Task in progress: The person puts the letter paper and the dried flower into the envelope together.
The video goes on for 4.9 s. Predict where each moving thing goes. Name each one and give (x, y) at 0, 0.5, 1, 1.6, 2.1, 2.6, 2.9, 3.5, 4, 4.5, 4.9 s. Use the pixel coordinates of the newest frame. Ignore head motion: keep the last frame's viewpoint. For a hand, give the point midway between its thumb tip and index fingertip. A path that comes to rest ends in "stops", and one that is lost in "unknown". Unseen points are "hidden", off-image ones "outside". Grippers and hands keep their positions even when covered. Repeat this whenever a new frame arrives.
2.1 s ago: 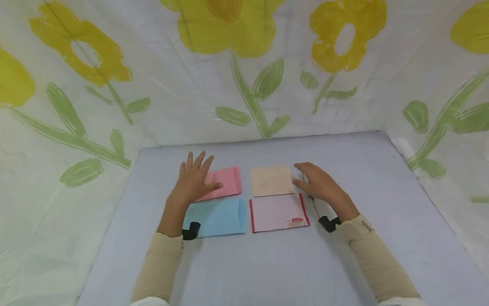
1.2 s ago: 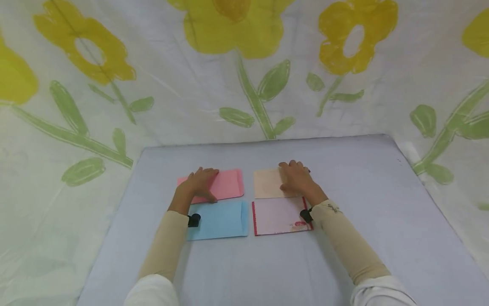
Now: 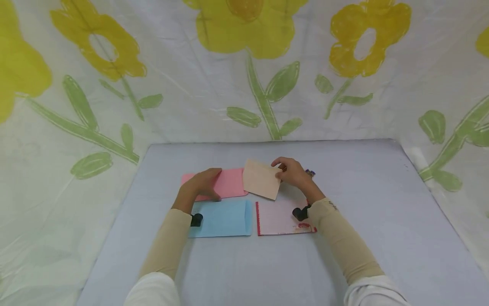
beige letter paper: (262, 179) (261, 183) (259, 182) (256, 181) (254, 181) (253, 182) (252, 183) (249, 183) (246, 184) hidden hidden
right hand: (271, 171) (269, 171) (267, 168) (266, 168) (262, 170) (257, 173) (254, 174) (249, 175) (245, 176) (284, 164) (305, 176)

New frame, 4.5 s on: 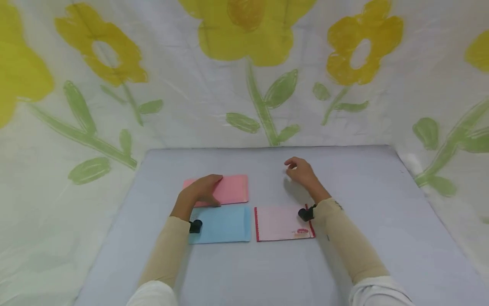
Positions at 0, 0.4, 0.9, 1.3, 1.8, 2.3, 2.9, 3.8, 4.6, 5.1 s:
short dried purple flower: (309, 185) (308, 185) (300, 179) (279, 179) (258, 185) (251, 190) (247, 190) (245, 188) hidden hidden
right hand: (283, 169) (303, 181) (298, 172) (284, 177) (264, 183) (253, 186) (247, 186) (243, 185) (240, 185) (239, 185)

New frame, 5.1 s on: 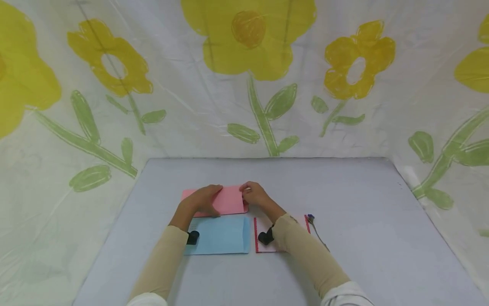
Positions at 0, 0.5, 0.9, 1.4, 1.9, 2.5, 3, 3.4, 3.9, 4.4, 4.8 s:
pale pink letter paper with red edges: (274, 234) (274, 234) (274, 234) (274, 234) (283, 236) (287, 238) (277, 228) (272, 232) (271, 235) stops
left hand: (219, 201) (218, 201) (218, 200) (222, 227) (219, 237) stops
right hand: (238, 194) (260, 200) (293, 213) (298, 224) (299, 224) (306, 220) (303, 215) (297, 220) (290, 222) stops

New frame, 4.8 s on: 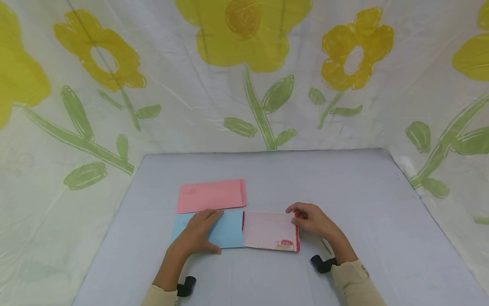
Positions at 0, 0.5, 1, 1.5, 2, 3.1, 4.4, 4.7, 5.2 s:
pale pink letter paper with red edges: (270, 231) (268, 228) (269, 228) (267, 228) (268, 227) (265, 227) (261, 229) stops
right hand: (287, 217) (290, 212) (292, 210) (291, 211) (288, 214) (282, 217) (275, 222) (272, 222) (269, 223)

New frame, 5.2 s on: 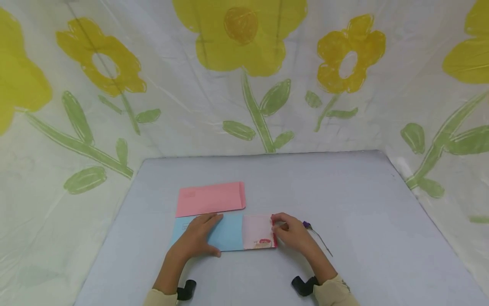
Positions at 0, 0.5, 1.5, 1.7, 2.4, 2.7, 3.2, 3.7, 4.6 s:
pale pink letter paper with red edges: (258, 231) (256, 231) (254, 232) (254, 232) (253, 232) (252, 232) (250, 232) (249, 232) (245, 232)
right hand: (269, 225) (265, 225) (261, 227) (261, 227) (257, 228) (255, 229) (252, 229) (250, 230) (237, 233)

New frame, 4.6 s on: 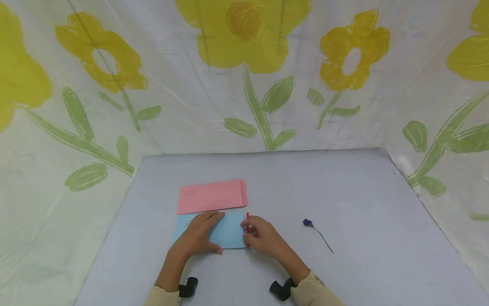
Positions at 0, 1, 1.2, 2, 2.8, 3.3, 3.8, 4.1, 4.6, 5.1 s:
long-stemmed dried purple flower: (319, 233) (319, 233) (319, 233) (312, 225) (284, 228) (273, 223) (261, 227) (254, 226) (247, 227) (242, 227)
right hand: (239, 231) (235, 224) (234, 223) (300, 221) (291, 216) (285, 222) (273, 227) (264, 226) (251, 228) (241, 229)

